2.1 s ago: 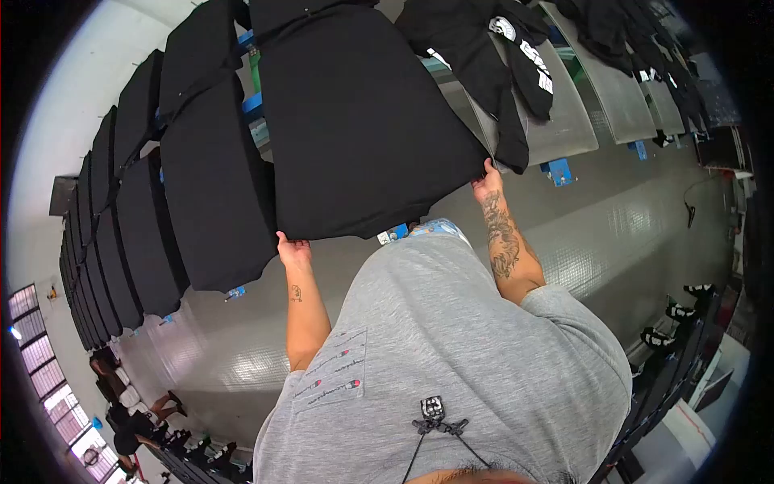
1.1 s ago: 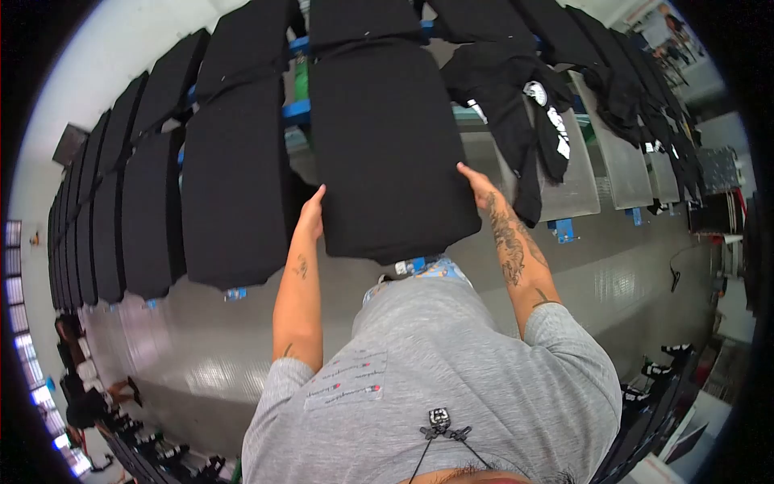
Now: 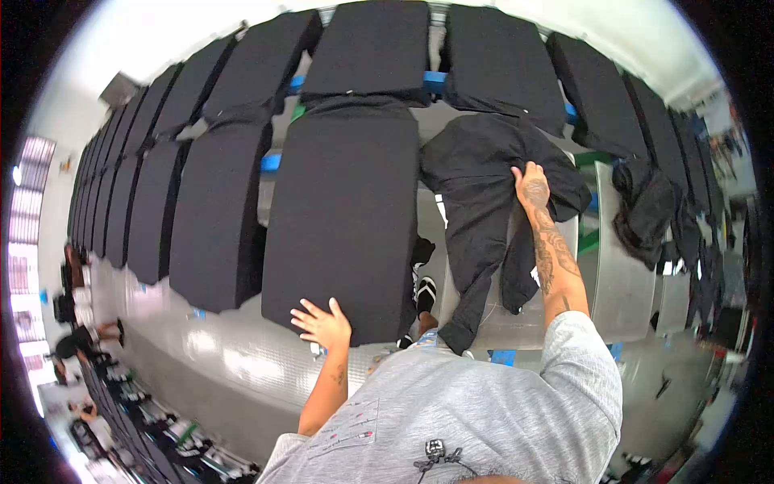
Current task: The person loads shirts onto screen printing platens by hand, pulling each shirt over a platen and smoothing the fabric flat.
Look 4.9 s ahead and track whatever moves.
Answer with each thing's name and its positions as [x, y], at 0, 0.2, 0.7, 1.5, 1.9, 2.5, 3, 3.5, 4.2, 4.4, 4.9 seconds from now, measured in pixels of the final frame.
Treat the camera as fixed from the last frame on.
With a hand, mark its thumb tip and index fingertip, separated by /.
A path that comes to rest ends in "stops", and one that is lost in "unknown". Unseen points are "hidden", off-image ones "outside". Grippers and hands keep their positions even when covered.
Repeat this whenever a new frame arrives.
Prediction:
black hoodie with white print: [490, 188] [495, 197] [455, 328] [473, 375] [590, 437] [596, 455] [599, 429] [597, 394] [594, 409] [596, 410] [602, 403]
left hand: [334, 303]/[303, 302] [350, 319]/[316, 321] [407, 394]/[409, 377] [496, 481]/outside [558, 457]/[563, 450] [528, 344]/[525, 327] [494, 372]/[485, 345] [477, 329]/[474, 315] [473, 327]/[469, 324] [458, 364]/[455, 363] [473, 327]/[469, 326]
right hand: [514, 168]/[528, 168] [508, 190]/[523, 193] [413, 422]/[426, 413] [539, 389]/[541, 374] outside/[644, 479] outside [648, 445]/[660, 436] [650, 437]/[657, 438] [648, 435]/[654, 437] [649, 430]/[655, 433] [654, 433]/[659, 435]

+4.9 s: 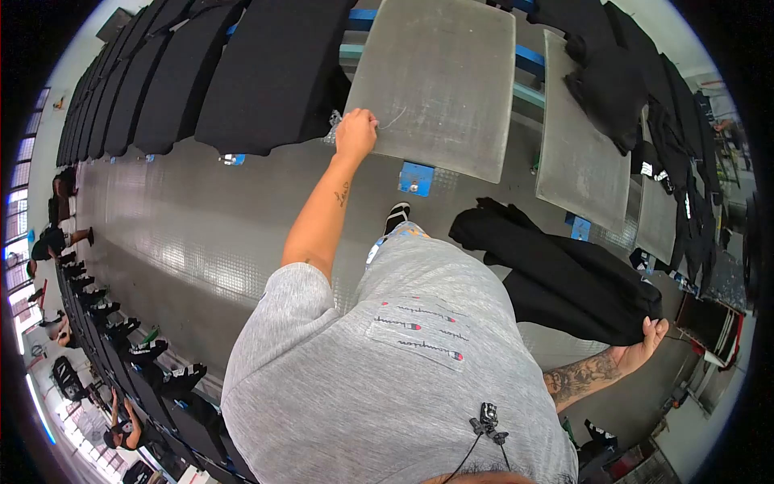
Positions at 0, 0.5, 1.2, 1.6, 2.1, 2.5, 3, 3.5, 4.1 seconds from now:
black hoodie with white print: [562, 276] [565, 290] [570, 283] [554, 263] [535, 250] [538, 256] [536, 261] [519, 252] [554, 286]
thin white thread: [394, 119] [396, 118] [326, 190] hidden hidden hidden hidden hidden hidden
left hand: [375, 122]/[371, 121] [377, 129]/[372, 118] [321, 200]/[305, 186] [362, 135]/[358, 157] [361, 150]/[362, 156] [357, 146]/[353, 148] [360, 149]/[357, 141] [345, 161]/[343, 164] [545, 330]/[569, 292]
right hand: [647, 319]/[656, 327] [637, 334]/[644, 342] [638, 306]/[647, 311] [637, 300]/[646, 307] [630, 284]/[641, 289] [625, 280]/[637, 284] [619, 296]/[631, 301] [609, 274]/[621, 278] [589, 292]/[596, 295]

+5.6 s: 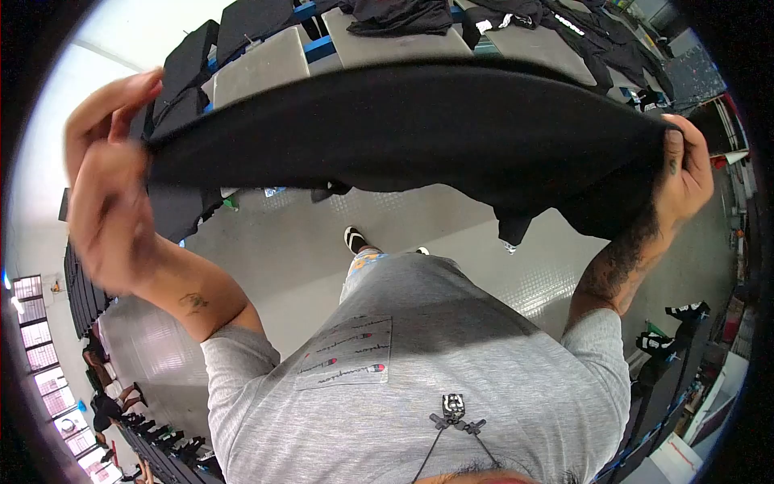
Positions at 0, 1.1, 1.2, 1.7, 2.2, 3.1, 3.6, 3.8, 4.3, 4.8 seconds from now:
black hoodie with white print: [417, 131] [213, 219] [252, 222] [244, 173] [267, 107] [266, 92] [258, 97] [263, 106] [245, 116] [254, 118]
left hand: [137, 173]/[143, 147] [150, 278]/[153, 273] [193, 267]/[193, 267] [188, 193]/[187, 193] [202, 82]/[202, 84] [220, 69]/[222, 77] [213, 118]/[210, 122] [219, 193]/[223, 200] [207, 196]/[212, 199] [221, 195]/[226, 200]
right hand: [663, 127]/[664, 118] [340, 121]/[344, 106] [344, 146]/[346, 136] [329, 98]/[333, 99] [310, 13]/[317, 14] [293, 26]/[300, 29] [314, 73]/[325, 75] [341, 129]/[341, 143] [332, 134]/[337, 137] [338, 133]/[341, 137]

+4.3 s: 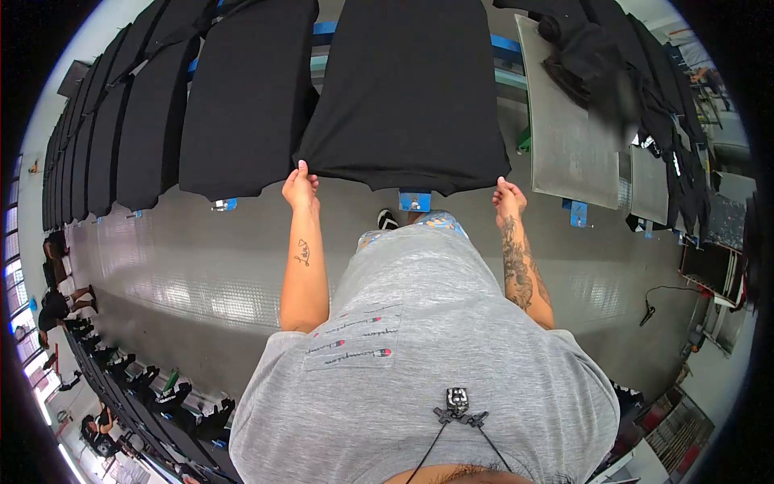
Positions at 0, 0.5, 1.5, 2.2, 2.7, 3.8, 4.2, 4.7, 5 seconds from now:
black hoodie with white print: [409, 87] [416, 96] [418, 94] [408, 89] [415, 93] [420, 102] stops
left hand: [303, 161]/[306, 167] [324, 169]/[327, 176] [291, 156]/[300, 157] [307, 167]/[305, 170] [333, 169]/[327, 168] stops
right hand: [499, 178]/[501, 184] [504, 180]/[503, 184] [526, 169]/[523, 167] [505, 172]/[503, 175] [493, 177]/[496, 179] stops

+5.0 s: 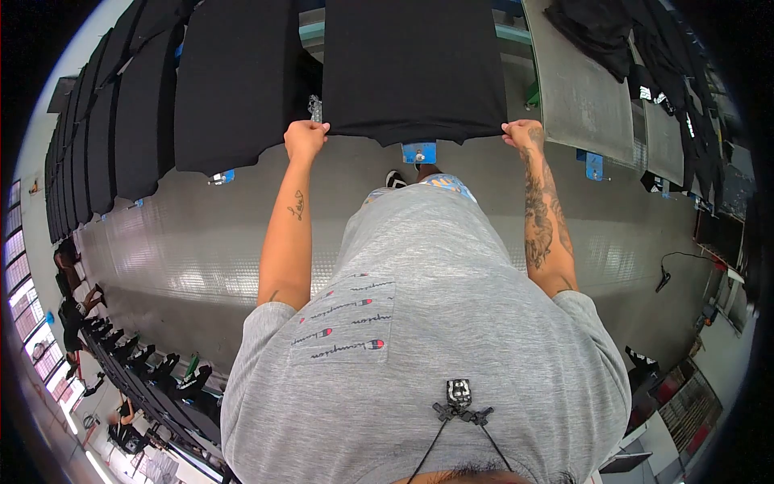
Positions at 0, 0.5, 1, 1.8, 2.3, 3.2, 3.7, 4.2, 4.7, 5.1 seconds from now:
black hoodie with white print: [414, 53] [412, 56] [411, 57] [416, 58] [415, 51] [418, 52] [402, 47] [406, 32] [410, 15] [407, 9]
left hand: [326, 126]/[323, 131] [321, 129]/[321, 132] [323, 135]/[324, 138] [322, 126]/[330, 131] [316, 110]/[329, 108] [290, 126]/[297, 125] [299, 132]/[297, 136] [334, 61]/[339, 73] outside outside
right hand: [505, 125]/[507, 124] [508, 130]/[508, 132] [507, 139]/[507, 138] [506, 125]/[501, 131] [510, 112]/[496, 111] [538, 128]/[535, 129] [531, 121]/[527, 127] [489, 57]/[496, 67] outside outside

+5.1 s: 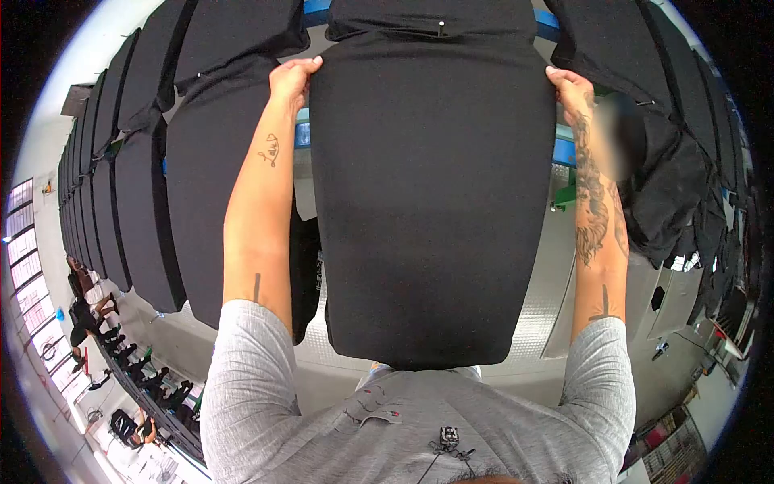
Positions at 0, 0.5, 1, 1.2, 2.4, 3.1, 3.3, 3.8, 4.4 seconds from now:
black hoodie with white print: [429, 194] [429, 204] [430, 213] [431, 215] [430, 197] [428, 257] [426, 276] [419, 314] [419, 311]
left hand: [321, 59]/[317, 61] [330, 208]/[342, 207] [315, 211]/[310, 207] [317, 191]/[334, 185] [434, 186]/[417, 129] [413, 343]/[408, 310] [401, 383]/[406, 371] [409, 385]/[405, 378] [406, 406]/[406, 396]
right hand: [546, 69]/[547, 75] [536, 205]/[529, 200] [551, 207]/[547, 201] [549, 191]/[532, 182] [442, 213]/[439, 155] [415, 351]/[416, 318] [421, 385]/[421, 370] [424, 384]/[428, 377] [428, 395]/[429, 388]

